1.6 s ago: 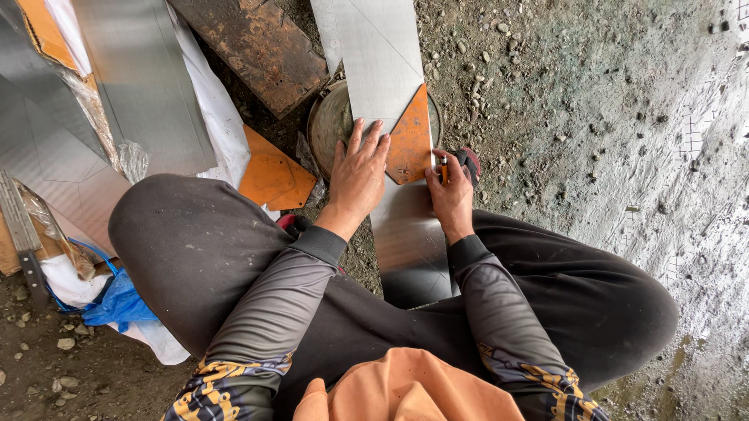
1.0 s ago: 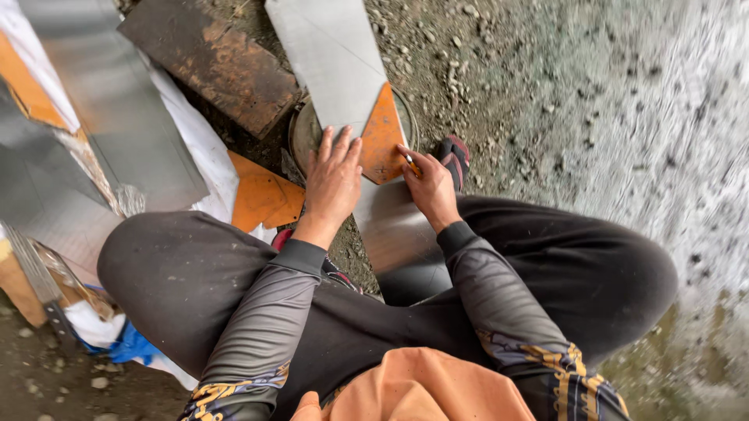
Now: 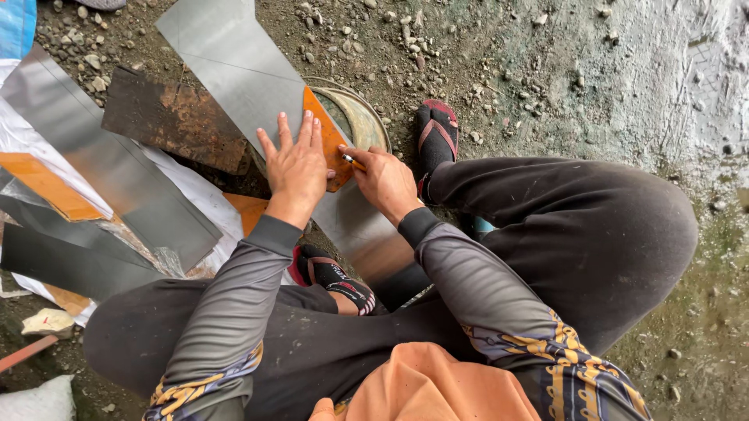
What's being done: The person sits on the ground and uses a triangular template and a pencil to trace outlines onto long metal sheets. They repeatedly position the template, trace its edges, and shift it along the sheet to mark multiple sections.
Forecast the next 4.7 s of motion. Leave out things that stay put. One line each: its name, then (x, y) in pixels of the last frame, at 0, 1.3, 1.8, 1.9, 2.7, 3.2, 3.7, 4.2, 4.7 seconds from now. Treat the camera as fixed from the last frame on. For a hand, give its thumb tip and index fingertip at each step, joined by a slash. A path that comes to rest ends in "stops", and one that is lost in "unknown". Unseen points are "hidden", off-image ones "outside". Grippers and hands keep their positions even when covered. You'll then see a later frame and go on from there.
pencil-marked long metal sheet: (298, 134) (300, 160) stops
yellow pencil: (353, 161) (375, 169) (375, 171) (376, 168) (350, 125) (336, 102) (336, 103) (387, 139) (376, 163)
left hand: (334, 175)/(313, 119) (335, 142)/(324, 125) (332, 152)/(323, 127) (331, 153)/(325, 131) (332, 151)/(321, 121) (331, 150)/(323, 123) (331, 154)/(321, 124) (331, 150)/(321, 121) (328, 146)/(319, 116)
right hand: (355, 169)/(342, 148) (375, 165)/(380, 167) (374, 164)/(382, 168) (374, 164)/(383, 167) (348, 118)/(353, 122) (333, 97)/(337, 99) (335, 96)/(337, 100) (371, 137)/(383, 137) (353, 160)/(370, 157)

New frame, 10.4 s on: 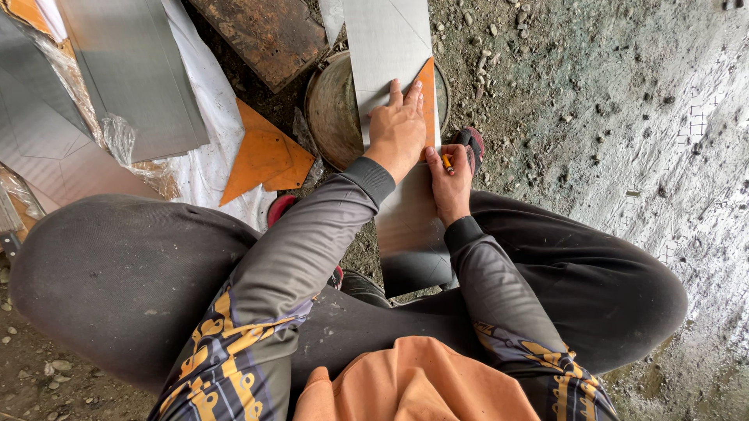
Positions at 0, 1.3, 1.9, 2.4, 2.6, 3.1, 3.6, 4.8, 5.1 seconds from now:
rust-spotted orange triangular template: (426, 115) (425, 113) (420, 109) (416, 98) (416, 98) (414, 94) (411, 94) (407, 94) (403, 92)
yellow pencil: (447, 163) (444, 163) (456, 145) (466, 173) (463, 176) (463, 159) (465, 89) (462, 76) (459, 117)
left hand: (414, 128)/(418, 93) (415, 136)/(416, 100) (423, 134)/(413, 113) (416, 134)/(409, 114) (418, 127)/(412, 117) (420, 142)/(410, 118) (415, 128)/(409, 121) (408, 124)/(403, 121) (407, 123)/(400, 120)
right hand: (430, 149)/(437, 153) (428, 151)/(435, 154) (454, 143)/(446, 146) (466, 173)/(465, 171) (465, 176)/(463, 172) (464, 155)/(461, 158) (472, 85)/(468, 88) (465, 72)/(460, 73) (464, 114)/(460, 118)

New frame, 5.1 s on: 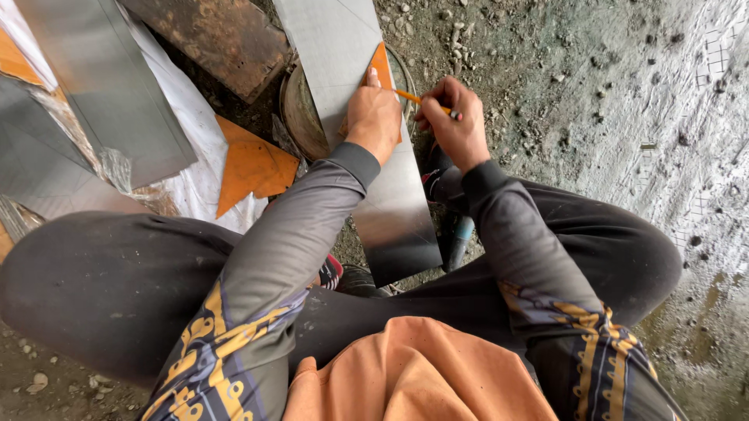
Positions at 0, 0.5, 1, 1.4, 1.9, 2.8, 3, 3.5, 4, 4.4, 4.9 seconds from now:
pencil-marked long metal sheet: (357, 115) (357, 115) (357, 115) (357, 115) (357, 115) (357, 115) (357, 115) (340, 114) (308, 72) (306, 63) (315, 66)
rust-spotted orange triangular template: (378, 88) (380, 87) (376, 88) (378, 88) (374, 90) (373, 89) (371, 90) (361, 97) (355, 100) stops
yellow pencil: (426, 103) (430, 164) (413, 173) (410, 177) (403, 183) (383, 207) (379, 214) (411, 208) (337, 36) (324, 66) (336, 24)
left hand: (387, 117)/(381, 115) (390, 115)/(384, 112) (390, 114)/(385, 111) (387, 115)/(382, 112) (390, 109)/(388, 110) (392, 131)/(387, 117) (392, 119)/(387, 113) (388, 104)/(374, 108) (377, 109)/(363, 111) (354, 108)/(368, 101) (398, 113)/(358, 105)
right hand: (430, 100)/(427, 104) (428, 162)/(430, 163) (409, 174)/(417, 171) (404, 177)/(413, 173) (394, 180)/(404, 179) (372, 202)/(379, 194) (367, 205)/(374, 199) (403, 214)/(406, 201) (328, 41)/(335, 38) (320, 67)/(329, 64) (331, 30)/(343, 25)

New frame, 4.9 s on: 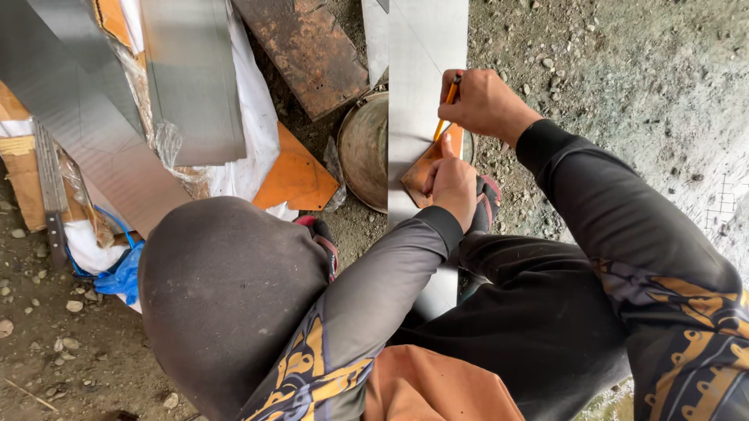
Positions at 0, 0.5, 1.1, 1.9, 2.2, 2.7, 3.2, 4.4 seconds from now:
pencil-marked long metal sheet: (426, 140) (425, 139) (420, 152) (418, 166) (413, 158) (379, 103) (21, 63) hidden
rust-spotted orange triangular template: (431, 171) (432, 170) (435, 213) (415, 243) (399, 228) (369, 149) outside (88, 228)
yellow pencil: (446, 108) (443, 113) (591, 112) (591, 188) (590, 183) (659, 170) (653, 113) (587, 131)
left hand: (468, 191)/(433, 174) (466, 190)/(430, 181) (429, 226)/(429, 209) (396, 247)/(393, 253) (379, 232)/(369, 240) (334, 179)/(328, 175) outside (79, 235)/(94, 238)
right hand: (441, 112)/(452, 110) (442, 108)/(452, 110) (575, 114)/(572, 105) (575, 182)/(578, 177) (572, 180)/(575, 177) (633, 163)/(626, 155) (631, 108)/(624, 106) (571, 129)/(573, 134)

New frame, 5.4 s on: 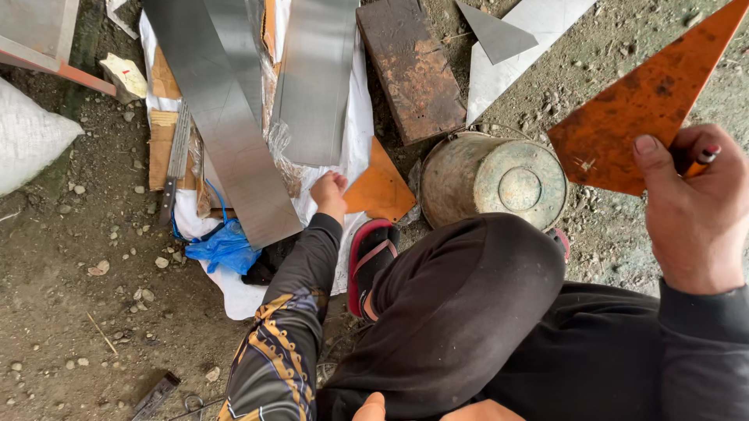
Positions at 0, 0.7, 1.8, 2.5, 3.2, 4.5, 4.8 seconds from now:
rust-spotted orange triangular template: (641, 117) (645, 125) outside (736, 200) (515, 257) (491, 238) (492, 238)
yellow pencil: (700, 163) (705, 179) outside outside (549, 265) (521, 251) (521, 253)
blank long metal sheet: (316, 68) (314, 69) (470, 26) (553, 170) stops
plain orange triangular template: (377, 194) (377, 194) (377, 194) (377, 194) (377, 194) (343, 177) (334, 186)
left hand: (328, 166)/(331, 166) (312, 156)/(319, 163) (280, 132)/(265, 74) (446, 285)/(447, 289) (448, 239)/(429, 244) (360, 178)/(350, 172) (390, 186)/(363, 176)
right hand: (642, 141)/(655, 154) (652, 153)/(672, 163) outside (743, 220)/outside (534, 261)/(547, 256) (506, 244)/(513, 250) (505, 244)/(510, 249)

